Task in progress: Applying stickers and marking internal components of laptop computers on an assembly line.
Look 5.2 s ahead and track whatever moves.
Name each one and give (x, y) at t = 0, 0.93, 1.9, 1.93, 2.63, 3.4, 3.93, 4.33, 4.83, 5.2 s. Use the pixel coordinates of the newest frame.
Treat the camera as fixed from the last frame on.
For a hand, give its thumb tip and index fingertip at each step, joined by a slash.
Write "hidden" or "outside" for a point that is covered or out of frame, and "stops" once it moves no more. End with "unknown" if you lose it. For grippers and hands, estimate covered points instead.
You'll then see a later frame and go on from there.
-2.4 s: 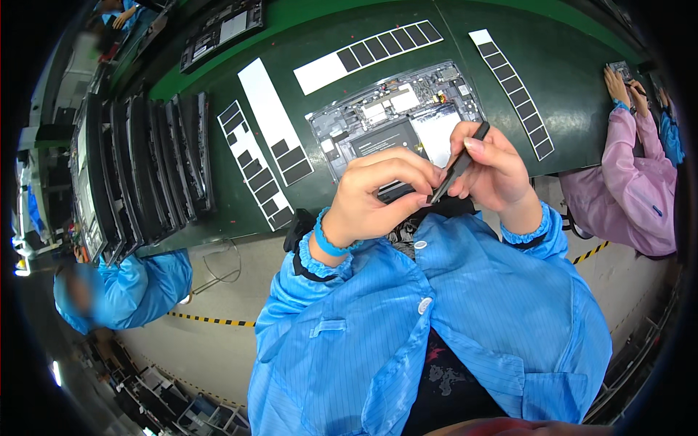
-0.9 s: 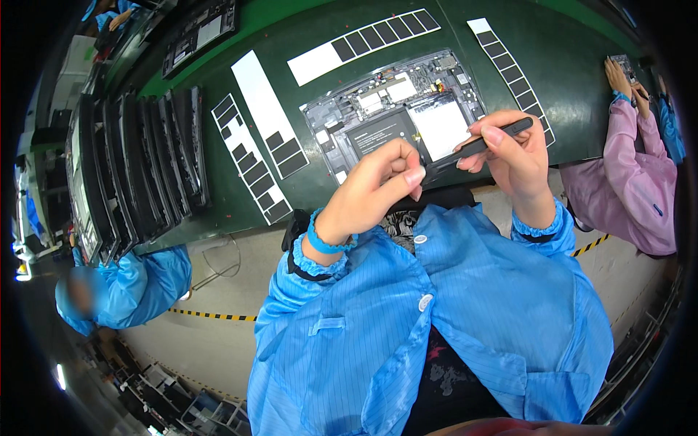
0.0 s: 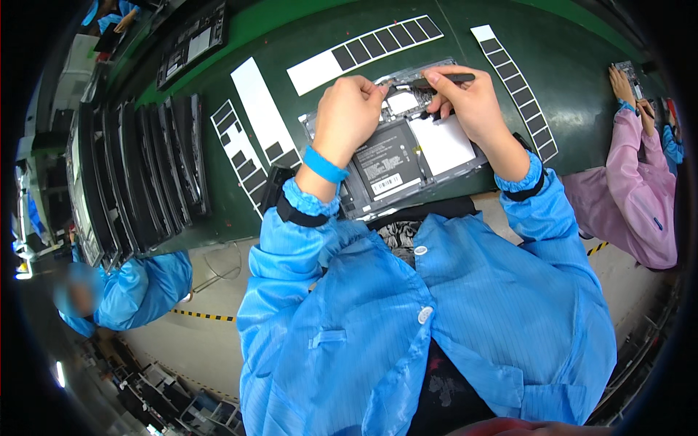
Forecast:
black tweezers: (434, 82) (431, 91) (470, 75) (472, 75) (301, 114) (380, 80) (406, 96) (406, 93) (410, 86) (318, 104)
small black sticker: hidden hidden hidden hidden (253, 164) (299, 115) (341, 119) (344, 114) hidden hidden
left hand: (383, 90)/(372, 98) (384, 90)/(366, 103) (340, 134)/(331, 145) (320, 147)/(314, 155) (303, 159)/(276, 141) (308, 161)/(278, 139) (382, 183)/(374, 152) (387, 180)/(376, 145) (406, 169)/(387, 123) (296, 163)/(282, 152)
right hand: (429, 77)/(422, 75) (425, 88)/(420, 86) (449, 68)/(443, 65) (450, 66)/(444, 63) (290, 121)/(298, 114) (370, 73)/(367, 69) (397, 94)/(393, 93) (399, 89)/(395, 89) (406, 80)/(400, 76) (303, 108)/(313, 104)

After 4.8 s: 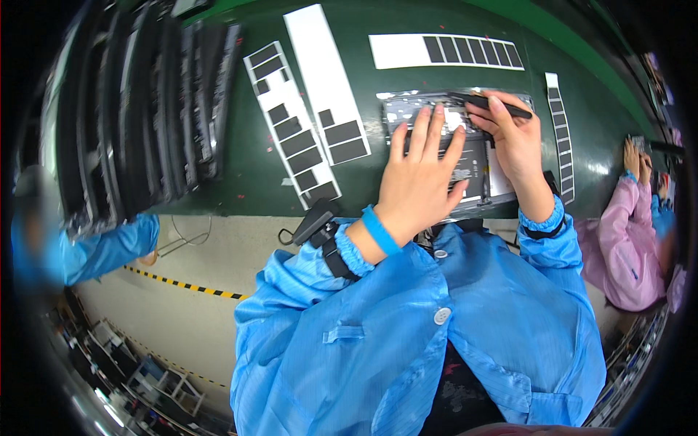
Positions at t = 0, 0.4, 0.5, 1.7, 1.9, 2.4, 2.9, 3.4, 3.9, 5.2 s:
black tweezers: (491, 105) (406, 89) (368, 89) (535, 107) (529, 104) (529, 107) (528, 105) (530, 104) (527, 107) (549, 144)
narrow strip of black stickers: (562, 136) (562, 136) (562, 136) (562, 136) (562, 136) (562, 136) (562, 136) (562, 136) (562, 136) (568, 176)
small black sticker: (326, 118) (326, 118) (326, 118) (503, 108) (501, 102) (501, 115) (500, 112) (503, 113) (503, 112) hidden
left hand: (463, 181)/(462, 132) (356, 143)/(342, 126) (343, 141)/(322, 116) (496, 179)/(500, 144) (510, 180)/(516, 140) (510, 185)/(511, 166) (505, 177)/(513, 148) (502, 176)/(513, 139) (501, 175)/(510, 138) (417, 201)/(401, 160)
right hand: (492, 99)/(481, 90) (393, 86)/(394, 84) (358, 87)/(364, 84) (534, 102)/(528, 99) (530, 98)/(523, 94) (527, 101)/(521, 101) (527, 100)/(522, 99) (532, 98)/(523, 96) (528, 100)/(520, 100) (552, 151)/(544, 134)

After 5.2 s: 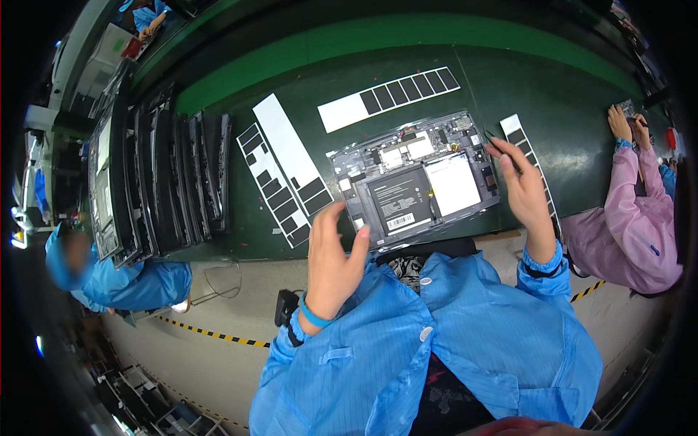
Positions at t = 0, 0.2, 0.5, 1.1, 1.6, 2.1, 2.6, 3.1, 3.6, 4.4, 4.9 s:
black tweezers: (499, 148) (496, 147) (498, 145) (485, 178) (463, 225) (546, 187) (496, 163) hidden hidden hidden (503, 173)
open laptop chassis with battery: (416, 180) (412, 180) (416, 180) (420, 179) (420, 179) (420, 179) (414, 173) (362, 9) (278, 35) stops
open laptop chassis with battery: (106, 174) (106, 174) (106, 174) (106, 174) (106, 174) (106, 174) (106, 174) (106, 174) (106, 174) (81, 177) (409, 167)
narrow strip of black stickers: (537, 172) (539, 183) (544, 190) (545, 185) (536, 174) (519, 129) stops
left hand: (370, 231)/(351, 200) (373, 242)/(355, 213) (378, 237)/(368, 216) (515, 233)/(529, 205) (510, 217)/(533, 188) (480, 278)/(494, 255) (378, 245)/(365, 209) (191, 300)/(192, 286) (103, 248)/(101, 242) (101, 228)/(89, 250) (365, 215)/(321, 176)
right hand: (502, 154)/(494, 140) (492, 151)/(488, 135) (490, 143)/(487, 132) (476, 178)/(475, 165) (459, 253)/(464, 242) (538, 189)/(548, 171) (481, 170)/(488, 140) (425, 10)/(427, 0) (175, 54)/(179, 45) (112, 56)/(117, 27) (486, 182)/(497, 160)

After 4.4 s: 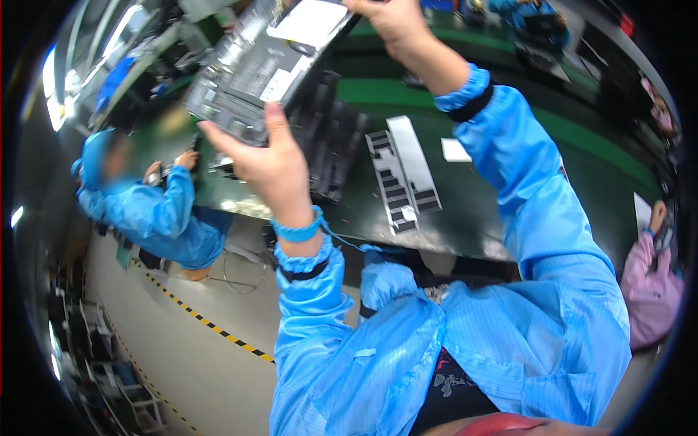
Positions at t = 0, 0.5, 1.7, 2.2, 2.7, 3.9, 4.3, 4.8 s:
black tweezers: hidden (553, 223) (492, 141) (490, 140) (490, 139) (522, 173) stops
open laptop chassis with battery: (267, 60) (497, 201) (493, 207) stops
small black sticker: hidden (469, 149) (469, 149) (469, 149) (468, 147) (495, 176) stops
left hand: (280, 105)/(215, 124) (461, 226)/(442, 185) unknown
right hand: (352, 6)/outside (541, 227)/(550, 215) (487, 138)/(484, 139) (486, 137)/(483, 139) (485, 138)/(483, 137) (518, 170)/(515, 169) stops

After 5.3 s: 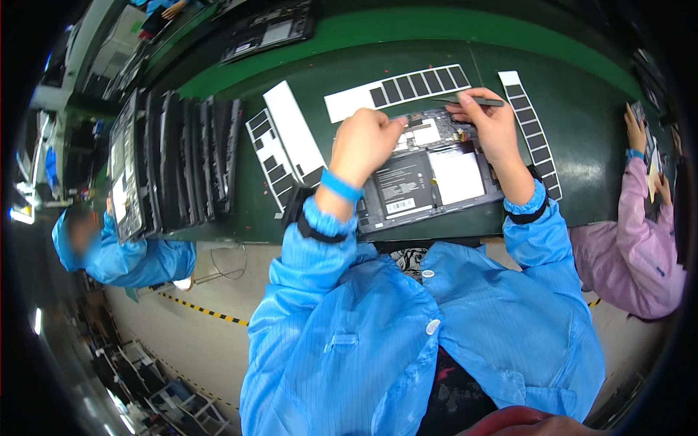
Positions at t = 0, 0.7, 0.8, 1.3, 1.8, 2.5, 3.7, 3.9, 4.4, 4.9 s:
black tweezers: (471, 101) (325, 143) (323, 144) (381, 125) (426, 130) (428, 128) (354, 149) (353, 149) (350, 149) (351, 154)
small black sticker: hidden (310, 165) (308, 165) (350, 136) (388, 146) (392, 140) hidden hidden hidden hidden
left hand: (402, 125)/(385, 142) (330, 185)/(302, 153) (329, 185)/(301, 152) (329, 184)/(296, 150) (398, 200)/(398, 175) (410, 197)/(406, 162) (338, 196)/(326, 173) stops
right hand: (462, 95)/(457, 94) (314, 150)/(322, 143) (314, 150)/(322, 144) (360, 128)/(360, 120) (418, 126)/(415, 122) (421, 126)/(418, 121) (339, 151)/(349, 153) (338, 151)/(349, 151) (338, 150)/(346, 149) (339, 158)/(337, 148)

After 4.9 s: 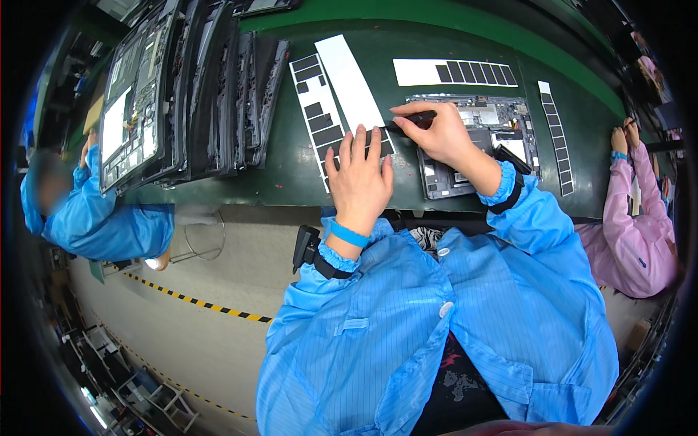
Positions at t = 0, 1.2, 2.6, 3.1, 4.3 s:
black tweezers: (412, 120) (528, 113) (528, 105) (536, 140) hidden
open laptop chassis with battery: (476, 146) (476, 146) (476, 146) (470, 145) outside
open laptop chassis with battery: (136, 100) (136, 100) (136, 100) (136, 100) (146, 86)
small black sticker: (383, 131) (501, 120) hidden hidden hidden
left hand: (385, 159)/(376, 131) (510, 169)/(515, 140) (521, 171)/(515, 128) (436, 196)/(420, 161) (118, 158)/(111, 164)
right hand: (399, 121)/(395, 111) (529, 107)/(522, 107) (528, 99)/(518, 97) (530, 144)/(534, 127) (179, 105)/(198, 51)

